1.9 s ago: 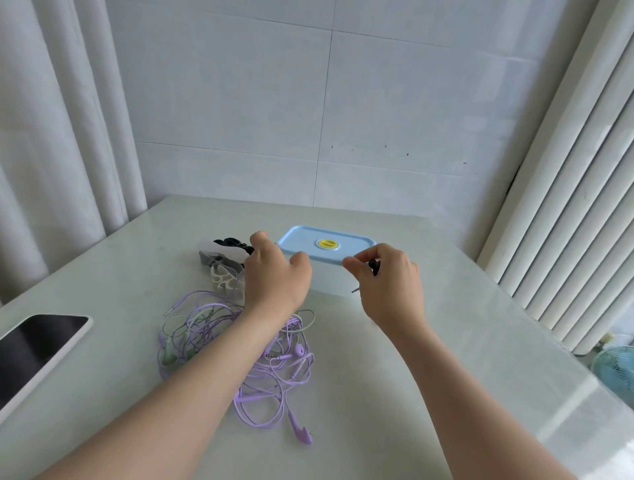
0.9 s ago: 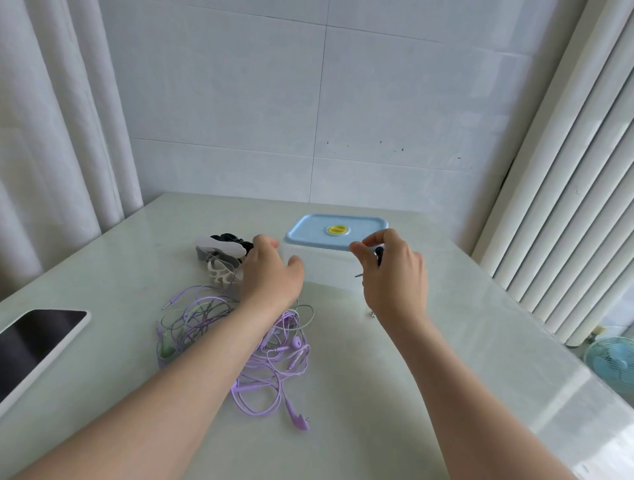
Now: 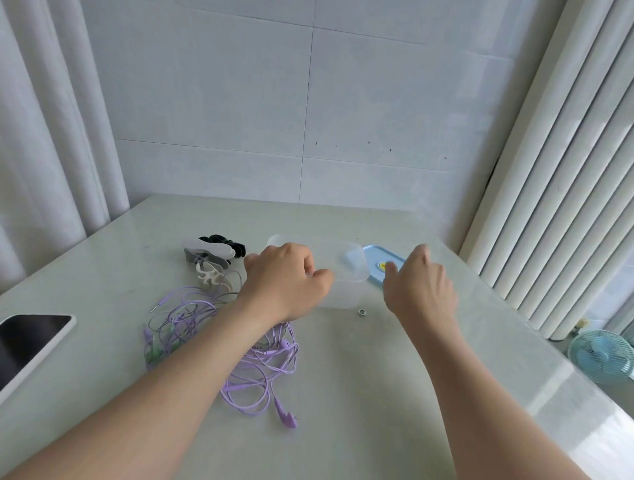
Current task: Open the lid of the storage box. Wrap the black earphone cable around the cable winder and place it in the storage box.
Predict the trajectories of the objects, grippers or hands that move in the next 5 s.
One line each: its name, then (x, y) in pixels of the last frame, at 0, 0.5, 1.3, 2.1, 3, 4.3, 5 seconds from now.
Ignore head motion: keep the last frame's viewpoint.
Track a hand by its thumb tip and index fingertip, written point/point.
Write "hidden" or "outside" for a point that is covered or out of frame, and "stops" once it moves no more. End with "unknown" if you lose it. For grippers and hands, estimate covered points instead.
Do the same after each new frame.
blue box lid with yellow sticker: (384, 266) (364, 277) stops
clear plastic storage box: (325, 271) (316, 282) (333, 285) (331, 281) (299, 267) stops
black earphone on cable winder: (381, 251) (336, 245) hidden hidden (268, 284) stops
tangled purple and green earphones: (236, 346) (236, 346) (236, 346) (236, 346) (236, 346) (258, 354) (269, 334)
left hand: (318, 268)/(307, 279) (284, 248)/(305, 256) (315, 269)/(310, 291) (294, 260)/(287, 282) (243, 241)/(271, 235) (263, 321)/(288, 265) (211, 244)/(219, 269)
right hand: (396, 260)/(414, 266) (337, 248)/(349, 223) (403, 276)/(395, 268) (388, 308)/(388, 296) (285, 254)/(276, 254) (332, 252)/(322, 263) (388, 232)/(376, 242)

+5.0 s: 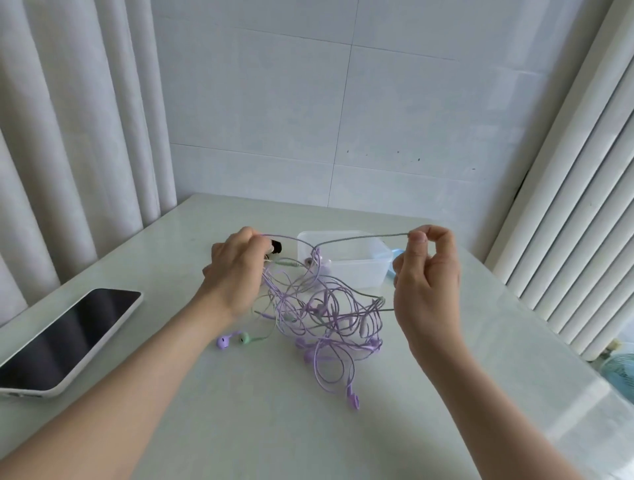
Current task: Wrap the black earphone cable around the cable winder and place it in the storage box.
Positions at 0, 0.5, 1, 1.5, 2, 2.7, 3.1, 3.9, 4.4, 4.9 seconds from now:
tangled purple and green earphones: (319, 312) (322, 311) (314, 318) (312, 322) (309, 321) (322, 326) (335, 333) (308, 312) (305, 320) (314, 323)
left hand: (264, 237)/(269, 259) (239, 234)/(254, 243) (217, 225)/(234, 232) (221, 224)/(227, 231) (228, 218)/(234, 226) (260, 270)/(257, 267) (319, 309)/(336, 304) (264, 232)/(287, 246) (276, 225)/(280, 262) (313, 238)/(306, 277)
right hand: (421, 233)/(409, 242) (441, 250)/(428, 256) (433, 244)/(426, 252) (396, 270)/(401, 280) (378, 256)/(390, 232) (405, 271)/(388, 247) (392, 262)/(373, 247) (400, 260)/(384, 252) (360, 304)/(362, 280) (336, 265)/(326, 260)

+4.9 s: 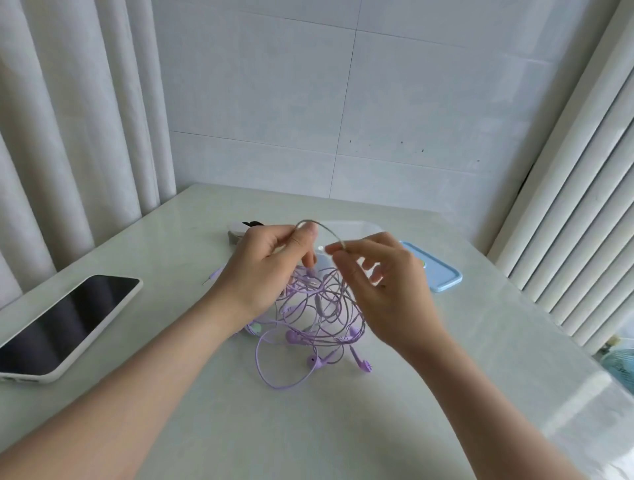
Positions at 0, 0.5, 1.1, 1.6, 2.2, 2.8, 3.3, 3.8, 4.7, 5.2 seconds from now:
tangled purple and green earphones: (315, 311) (318, 315) (308, 314) (300, 319) (311, 310) (331, 313) (329, 317) (325, 322) stops
left hand: (315, 225)/(307, 265) (317, 271)/(286, 264) (297, 237)/(297, 265) (278, 209)/(309, 254) (309, 234)/(310, 243) (302, 266)/(279, 282) (332, 286)/(328, 249) (329, 264)/(313, 281) (296, 215)/(282, 228) (332, 248)/(331, 272)
right hand: (339, 253)/(328, 247) (405, 212)/(399, 206) (377, 249)/(340, 265) (309, 294)/(325, 276) (375, 256)/(364, 265) (426, 244)/(405, 238) (399, 233)/(418, 264) (375, 269)/(363, 247) (371, 281)/(367, 278) (362, 257)/(360, 270)

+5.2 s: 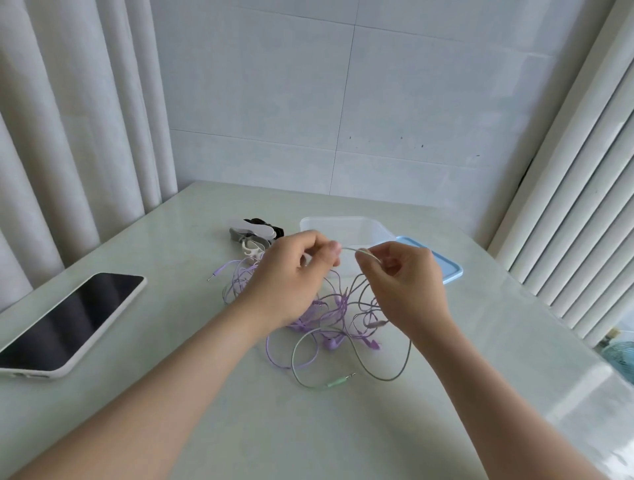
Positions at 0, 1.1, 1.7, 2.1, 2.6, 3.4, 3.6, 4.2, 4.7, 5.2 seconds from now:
tangled purple and green earphones: (325, 317) (322, 310) (311, 310) (294, 318) (301, 328) (324, 317) (324, 315) (322, 322) (321, 310) (318, 309)
left hand: (334, 243)/(334, 267) (293, 222)/(299, 243) (286, 194)/(316, 213) (320, 197)/(353, 221) (360, 259)/(350, 216) (296, 256)/(293, 275) (306, 255)/(296, 274) (326, 282)/(332, 262) (304, 270)/(306, 267) (313, 233)/(306, 277)
right hand: (364, 252)/(362, 265) (419, 228)/(394, 241) (355, 260)/(338, 252) (296, 276)/(292, 277) (326, 278)/(314, 264) (428, 242)/(418, 265) (403, 243)/(427, 256) (359, 277)/(329, 252) (352, 271)/(336, 273) (337, 276)/(338, 279)

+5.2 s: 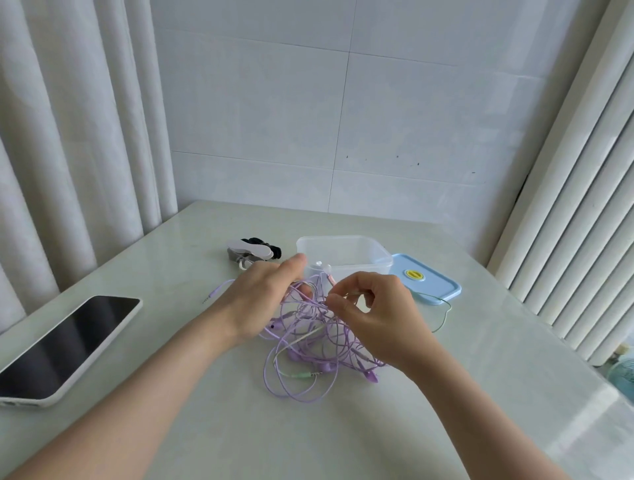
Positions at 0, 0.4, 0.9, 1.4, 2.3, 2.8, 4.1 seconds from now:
tangled purple and green earphones: (312, 332) (318, 325) (313, 328) (330, 324) (335, 323) (337, 321) (331, 326)
left hand: (307, 255)/(301, 298) (285, 245)/(292, 265) (296, 246)/(317, 265) (280, 279)/(296, 267) (287, 281)/(285, 262) (274, 284)/(297, 261) (290, 249)/(303, 262)
right hand: (332, 297)/(333, 300) (339, 283)/(341, 292) (322, 290)/(322, 300) (386, 266)/(373, 268) (416, 265)/(392, 265) (430, 268)/(406, 261) (370, 273)/(352, 271)

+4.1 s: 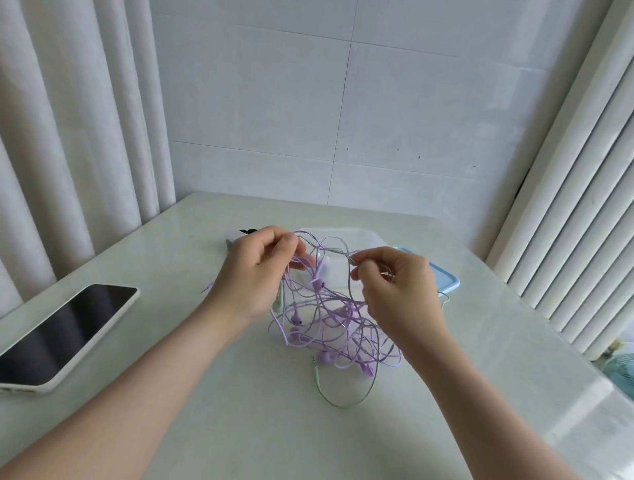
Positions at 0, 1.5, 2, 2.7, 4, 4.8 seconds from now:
left hand: (289, 239)/(302, 252) (316, 272)/(300, 270) (293, 239)/(273, 270) (300, 261)/(310, 267) (309, 264)/(308, 271) (286, 269)/(317, 281)
right hand: (369, 264)/(351, 263) (446, 248)/(432, 245) (459, 253)/(446, 246) (429, 246)/(419, 240) (392, 241)/(384, 241) (382, 258)/(371, 264)

